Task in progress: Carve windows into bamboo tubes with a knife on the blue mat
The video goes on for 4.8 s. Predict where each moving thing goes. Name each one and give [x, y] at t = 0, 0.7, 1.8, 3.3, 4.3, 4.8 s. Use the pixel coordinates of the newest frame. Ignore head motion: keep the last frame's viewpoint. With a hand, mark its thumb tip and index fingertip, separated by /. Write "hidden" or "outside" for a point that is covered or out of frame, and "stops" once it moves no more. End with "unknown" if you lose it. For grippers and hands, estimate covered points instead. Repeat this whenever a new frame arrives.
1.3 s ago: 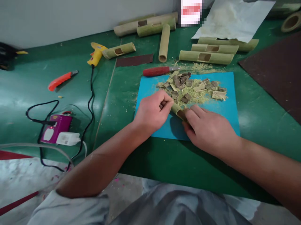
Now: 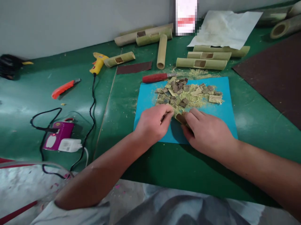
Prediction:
left hand: [161, 110]/[163, 113] [163, 111]/[164, 114] [165, 113]/[165, 117] stops

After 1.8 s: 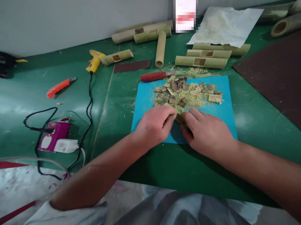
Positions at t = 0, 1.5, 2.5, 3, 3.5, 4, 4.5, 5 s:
small dark piece of sandpaper: [166, 121] hidden hidden hidden [164, 114] [161, 112] [159, 108] [159, 109]
left hand: [164, 112]/[164, 116] [166, 112]/[166, 116] [166, 111]/[166, 115] [165, 111]/[165, 116] [163, 113]/[163, 116] [163, 111]/[163, 113] stops

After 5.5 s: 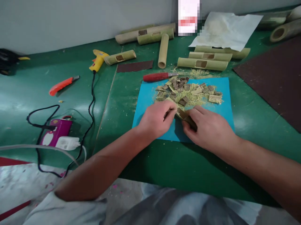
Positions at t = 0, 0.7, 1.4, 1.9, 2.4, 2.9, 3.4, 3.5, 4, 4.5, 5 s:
green bamboo tube with window: [182, 114] [185, 115] [187, 107] [184, 113] [184, 115] [183, 114] [184, 118] [184, 117] [186, 118] [181, 110] [187, 107]
small dark piece of sandpaper: [167, 113] [162, 103] [162, 102] [158, 101] [160, 103] [150, 94] [149, 93] [149, 93] [152, 94] [153, 95] [157, 99]
left hand: [166, 112]/[167, 116] [159, 104]/[161, 103] [158, 104]/[160, 102] [155, 101]/[157, 100] [156, 103]/[159, 102] [147, 94]/[149, 93] [146, 93]/[149, 93] [147, 93]/[149, 92] [148, 95]/[150, 94] [149, 96]/[152, 95] [153, 100]/[155, 100]
right hand: [177, 121]/[180, 124] [178, 119]/[179, 113] [187, 114]/[181, 107] [181, 117]/[176, 106] [179, 120]/[176, 110] [191, 101]/[179, 99] [174, 120]/[169, 128] [175, 119]/[172, 128] [175, 120]/[174, 122] [171, 101]/[173, 105] [180, 109]/[182, 105]

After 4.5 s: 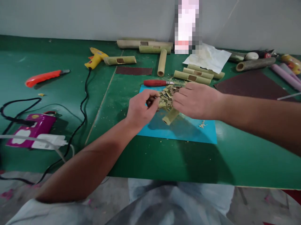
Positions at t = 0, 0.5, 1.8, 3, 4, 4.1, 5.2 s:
green bamboo tube with window: [174, 112] [178, 112] [178, 119] [174, 113] stops
small dark piece of sandpaper: [152, 99] [156, 103] [157, 106] [157, 109] [158, 109] [157, 110] [161, 106]
left hand: [149, 99]/[151, 99] [152, 103]/[154, 103] [154, 107]/[156, 105] [154, 107]/[156, 108] stops
right hand: [167, 104]/[168, 109] [173, 113]/[174, 109] [176, 121]/[174, 118] [169, 117]/[171, 118] stops

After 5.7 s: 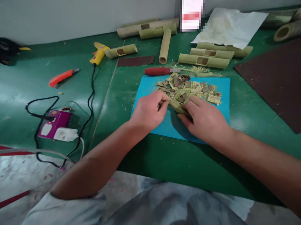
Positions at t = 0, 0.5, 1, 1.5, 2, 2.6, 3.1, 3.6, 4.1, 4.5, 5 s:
small dark piece of sandpaper: [161, 104] [160, 103] [164, 101] [161, 106] [163, 106] [166, 109] [160, 102] [161, 102] [159, 109] stops
left hand: [157, 102]/[160, 104] [157, 102]/[160, 104] [158, 103]/[161, 104] [159, 104]/[162, 105] [158, 104]/[160, 105] [159, 104]/[161, 105] [155, 100]/[158, 101] [159, 103]/[160, 99] [161, 106]/[165, 102] stops
right hand: [173, 114]/[175, 113] [173, 114]/[175, 113] [173, 114]/[176, 112] [172, 114]/[175, 113] [173, 114]/[175, 112] [172, 115]/[175, 112] [174, 116]/[177, 113] [177, 118]/[182, 118] stops

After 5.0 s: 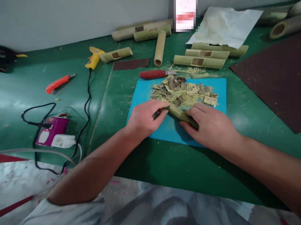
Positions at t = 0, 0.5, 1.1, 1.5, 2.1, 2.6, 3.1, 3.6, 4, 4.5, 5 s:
small dark piece of sandpaper: [158, 113] [155, 112] [157, 113] [163, 120] [162, 116] [156, 112] [155, 110] [165, 118] [159, 112] [156, 109] [155, 108]

